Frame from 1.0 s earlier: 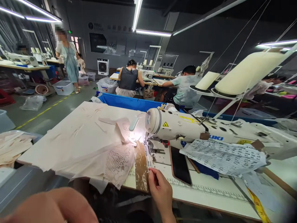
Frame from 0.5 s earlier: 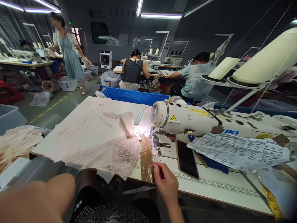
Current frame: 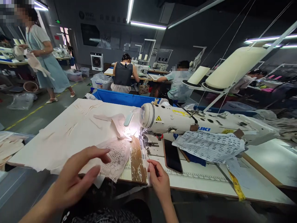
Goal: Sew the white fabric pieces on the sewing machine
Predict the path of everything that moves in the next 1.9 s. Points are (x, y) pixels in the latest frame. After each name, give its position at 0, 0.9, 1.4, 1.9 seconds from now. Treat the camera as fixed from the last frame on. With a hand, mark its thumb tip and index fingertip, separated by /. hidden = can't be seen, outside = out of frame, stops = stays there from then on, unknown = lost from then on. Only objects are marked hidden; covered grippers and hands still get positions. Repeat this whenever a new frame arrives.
pale pink lace garment: (117, 152) (114, 154) (111, 157) (112, 157)
right hand: (151, 163)/(147, 162) (163, 147)/(178, 152) unknown

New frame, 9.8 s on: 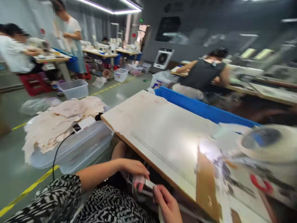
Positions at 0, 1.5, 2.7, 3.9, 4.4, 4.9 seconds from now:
small white fabric piece: (148, 185) hidden (182, 187) (176, 183) (184, 185) (182, 183)
right hand: (155, 188)/(154, 199) outside outside outside outside outside

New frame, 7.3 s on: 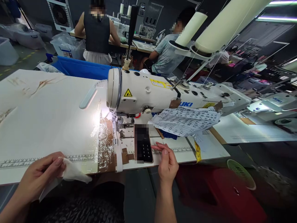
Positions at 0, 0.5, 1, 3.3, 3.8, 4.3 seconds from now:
right hand: (164, 150)/(158, 147) (160, 150)/(156, 144) (160, 149)/(155, 143) (157, 147)/(152, 140) (155, 143)/(149, 136) (162, 141)/(160, 136)

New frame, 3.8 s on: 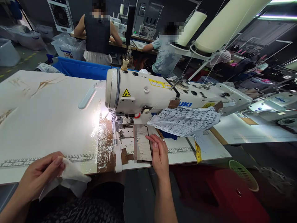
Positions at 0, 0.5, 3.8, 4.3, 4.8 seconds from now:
right hand: (154, 144)/(149, 137) (162, 141)/(160, 136) (158, 143)/(150, 140) (159, 143)/(151, 142) (157, 142)/(149, 141)

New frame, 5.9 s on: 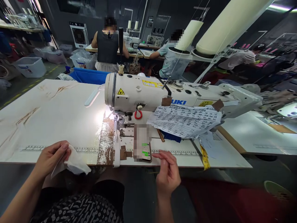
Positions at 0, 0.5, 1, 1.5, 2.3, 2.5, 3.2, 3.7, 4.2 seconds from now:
smartphone in pink case: (143, 144) (143, 144) (144, 152) (144, 155) (143, 154) (143, 155) (142, 161) (96, 151) (82, 147)
left hand: (69, 143)/(68, 156) (71, 144)/(68, 158) (70, 148)/(67, 158) (70, 145)/(69, 155) (70, 146)/(68, 155) (70, 147)/(69, 155) (72, 144)/(68, 156) (68, 136)/(99, 136) (62, 129)/(95, 142)
right hand: (163, 159)/(160, 153) (134, 160)/(154, 149) (134, 168)/(152, 158) (141, 169)/(136, 168) (140, 166)/(135, 167) (140, 166)/(136, 166) (135, 173)/(131, 168) (87, 172)/(83, 174) (69, 174)/(68, 172)

